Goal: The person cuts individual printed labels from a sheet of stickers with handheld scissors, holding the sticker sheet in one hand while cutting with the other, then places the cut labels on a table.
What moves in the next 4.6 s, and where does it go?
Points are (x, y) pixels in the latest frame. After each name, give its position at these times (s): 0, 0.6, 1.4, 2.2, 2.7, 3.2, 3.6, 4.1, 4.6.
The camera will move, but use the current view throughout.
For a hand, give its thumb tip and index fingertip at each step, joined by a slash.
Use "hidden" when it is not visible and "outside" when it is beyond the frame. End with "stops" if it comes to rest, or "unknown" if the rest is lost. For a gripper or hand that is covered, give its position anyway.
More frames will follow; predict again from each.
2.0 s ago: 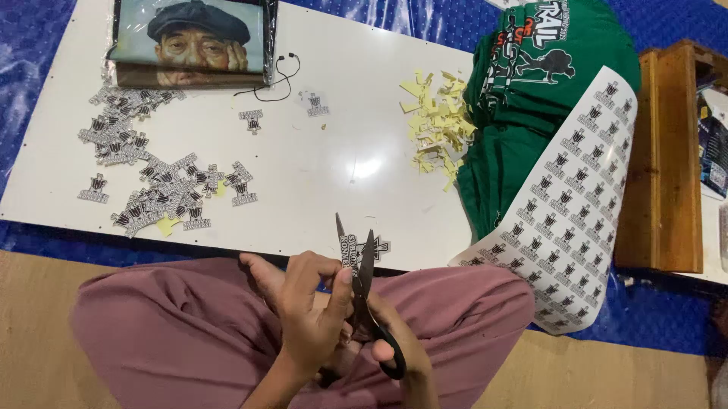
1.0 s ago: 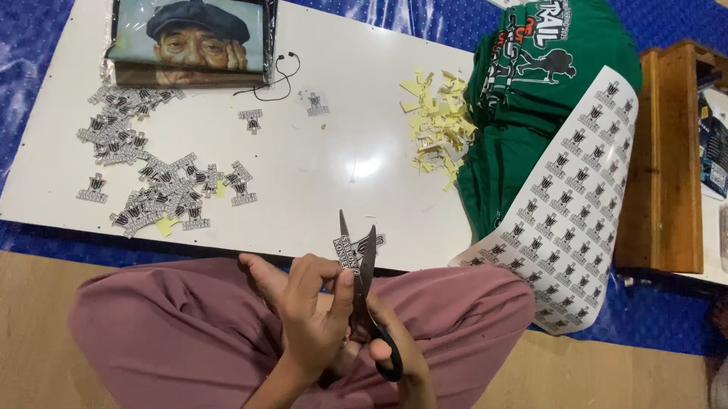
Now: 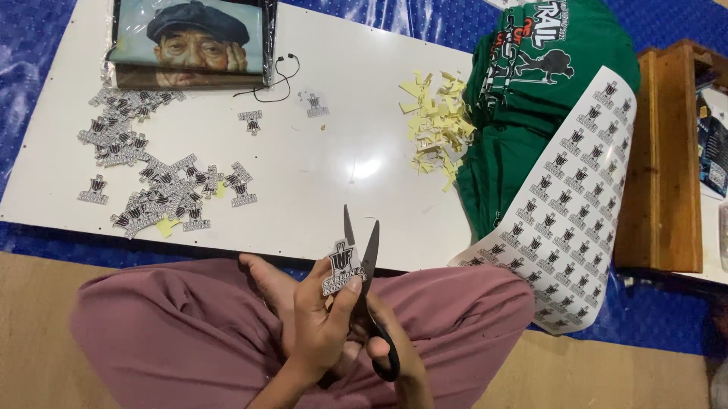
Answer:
black-handled scissors: (359, 295) (359, 292) (428, 235) (355, 294) stops
black-and-white logo sticker: (342, 268) (341, 267) (361, 262) (342, 238) (352, 246) stops
left hand: (355, 279)/(361, 280) (350, 282)/(340, 267) (359, 266)/(344, 285) (331, 255)/(330, 272) (342, 264)/(337, 282) stops
right hand: (381, 346)/(334, 281) (377, 344)/(331, 295) (378, 250)/(400, 243) (356, 347)/(333, 276) (357, 348)/(338, 273) (360, 348)/(337, 274) (361, 349)/(336, 274) (374, 348)/(339, 275) (373, 346)/(334, 280)

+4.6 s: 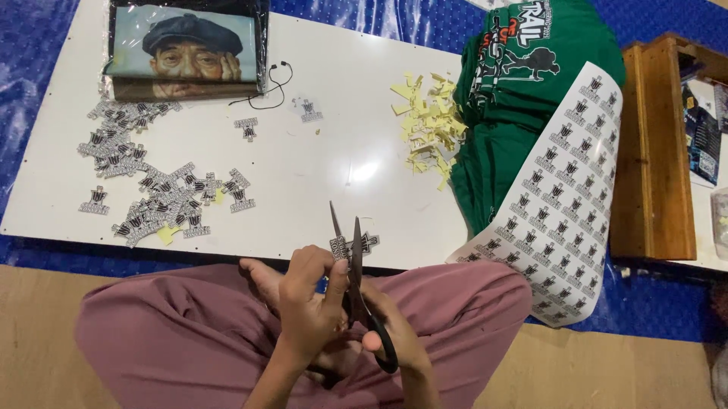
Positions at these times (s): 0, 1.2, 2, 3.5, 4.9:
black-and-white logo sticker: (350, 245) (349, 248) (353, 251) (351, 260) (353, 265)
left hand: (340, 263)/(336, 280) (340, 265)/(336, 285) (344, 267)/(337, 287) (347, 274)/(345, 280) (356, 287)/(343, 271)
right hand: (372, 338)/(333, 277) (369, 339)/(328, 302) (376, 340)/(328, 278) (386, 343)/(340, 278) (388, 344)/(342, 287)

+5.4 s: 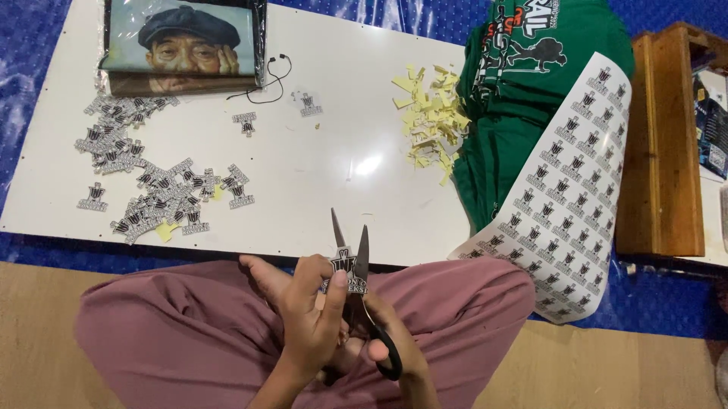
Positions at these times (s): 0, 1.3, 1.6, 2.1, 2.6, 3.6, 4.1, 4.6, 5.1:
black-handled scissors: (356, 298) (359, 296) (364, 295) (364, 294) (355, 289) (422, 270) (353, 301) stops
black-and-white logo sticker: (345, 273) (349, 276) (356, 279) (362, 278) (357, 274) (389, 273) (339, 275) (346, 281) (348, 281)
left hand: (341, 274)/(337, 290) (340, 281)/(337, 269) (342, 270)/(347, 280) (344, 273)/(348, 281) (342, 274)/(346, 281) (382, 269)/(383, 274) (335, 267)/(328, 283) (344, 272)/(338, 285) (348, 271)/(338, 285)
right hand: (384, 352)/(332, 292) (386, 348)/(350, 298) (388, 343)/(336, 297) (394, 341)/(345, 287) (370, 344)/(333, 294) (381, 283)/(398, 271) (354, 360)/(337, 277) (358, 357)/(341, 277) (360, 360)/(342, 276)

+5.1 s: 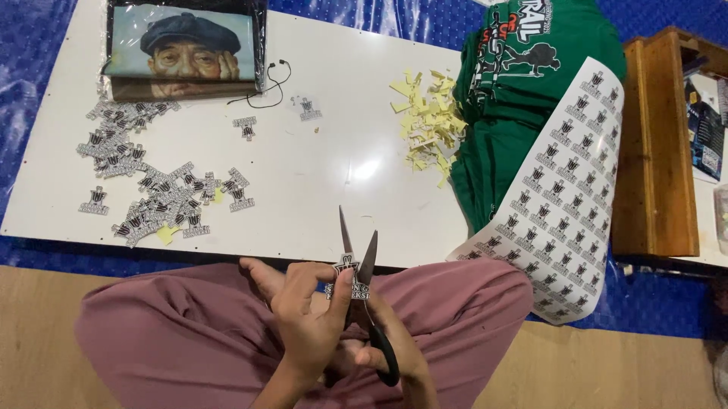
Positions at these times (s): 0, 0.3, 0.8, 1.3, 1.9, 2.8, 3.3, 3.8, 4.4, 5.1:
black-handled scissors: (357, 299) (358, 299) (357, 297) (356, 297) (354, 295) (353, 292) (352, 292) (353, 292) (360, 301) (422, 246)
black-and-white logo sticker: (348, 279) (350, 280) (350, 278) (349, 277) (348, 277) (348, 275) (350, 276) (346, 275) (334, 271) (350, 265)
left hand: (347, 270)/(338, 283) (348, 271)/(339, 285) (348, 271)/(340, 282) (346, 269)/(341, 283) (345, 271)/(338, 283) (342, 270)/(339, 285) (344, 272)/(341, 287) (339, 271)/(336, 283) (327, 268)/(319, 266) (353, 266)/(328, 288)
right hand: (361, 356)/(341, 276) (361, 357)/(339, 277) (374, 351)/(337, 279) (383, 348)/(340, 281) (376, 350)/(331, 285) (366, 349)/(330, 301) (365, 348)/(331, 311) (363, 348)/(329, 281) (367, 342)/(343, 306) (378, 265)/(399, 256)

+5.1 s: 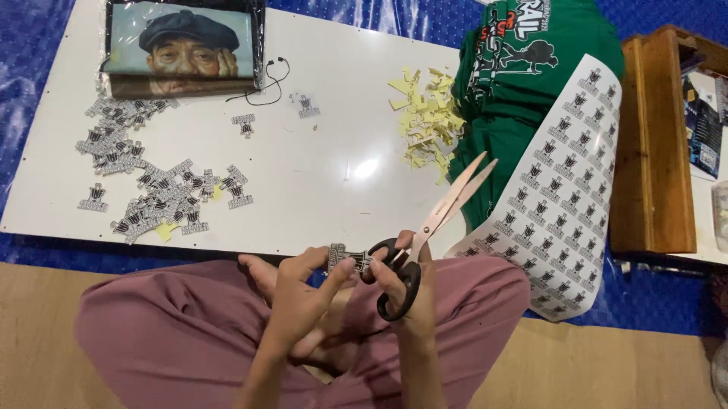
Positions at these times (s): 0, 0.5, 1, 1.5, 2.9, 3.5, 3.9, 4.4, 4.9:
black-handled scissors: (419, 241) (352, 295) (350, 294) (352, 294) (351, 293) (351, 290) stops
black-and-white logo sticker: (347, 260) (325, 263) (325, 265) (327, 267) (328, 267) (327, 267) (327, 266) (326, 267) (332, 267)
left hand: (350, 260)/(325, 283) (332, 263)/(311, 290) (330, 265)/(307, 291) (332, 266)/(308, 295) (333, 264)/(310, 297) stops
right hand: (375, 259)/(395, 251) (360, 352)/(335, 268) (359, 350)/(334, 277) (362, 352)/(334, 275) (369, 346)/(335, 269) (372, 341)/(333, 268) (369, 341)/(332, 273) (366, 337)/(334, 275) (375, 334)/(340, 271)

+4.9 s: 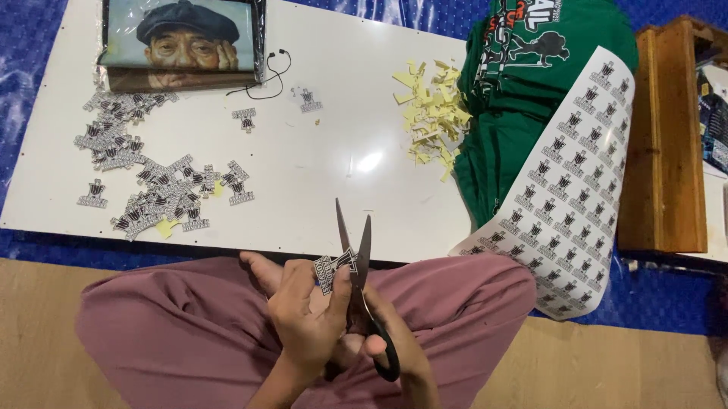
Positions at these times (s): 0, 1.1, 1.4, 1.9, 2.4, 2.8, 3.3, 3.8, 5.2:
black-handled scissors: (357, 290) (356, 292) (354, 292) (354, 290) (359, 285) (358, 287) (359, 287) (355, 289) (345, 301)
black-and-white logo sticker: (334, 269) (351, 284) (354, 285) (355, 285) (356, 279) (341, 279) (346, 280) (333, 280) (310, 274)
left hand: (341, 268)/(317, 299) (350, 278)/(335, 302) (353, 280)/(343, 311) (352, 280)/(335, 316) (351, 274)/(347, 305) (334, 270)/(339, 282) (338, 272)/(342, 284) (329, 270)/(331, 287) (325, 273)/(315, 261)
right hand: (379, 340)/(343, 272) (374, 347)/(333, 285) (372, 350)/(338, 312) (365, 343)/(338, 294) (371, 338)/(342, 311) (371, 340)/(330, 284) (371, 337)/(336, 273) (371, 343)/(331, 280) (372, 352)/(319, 286)

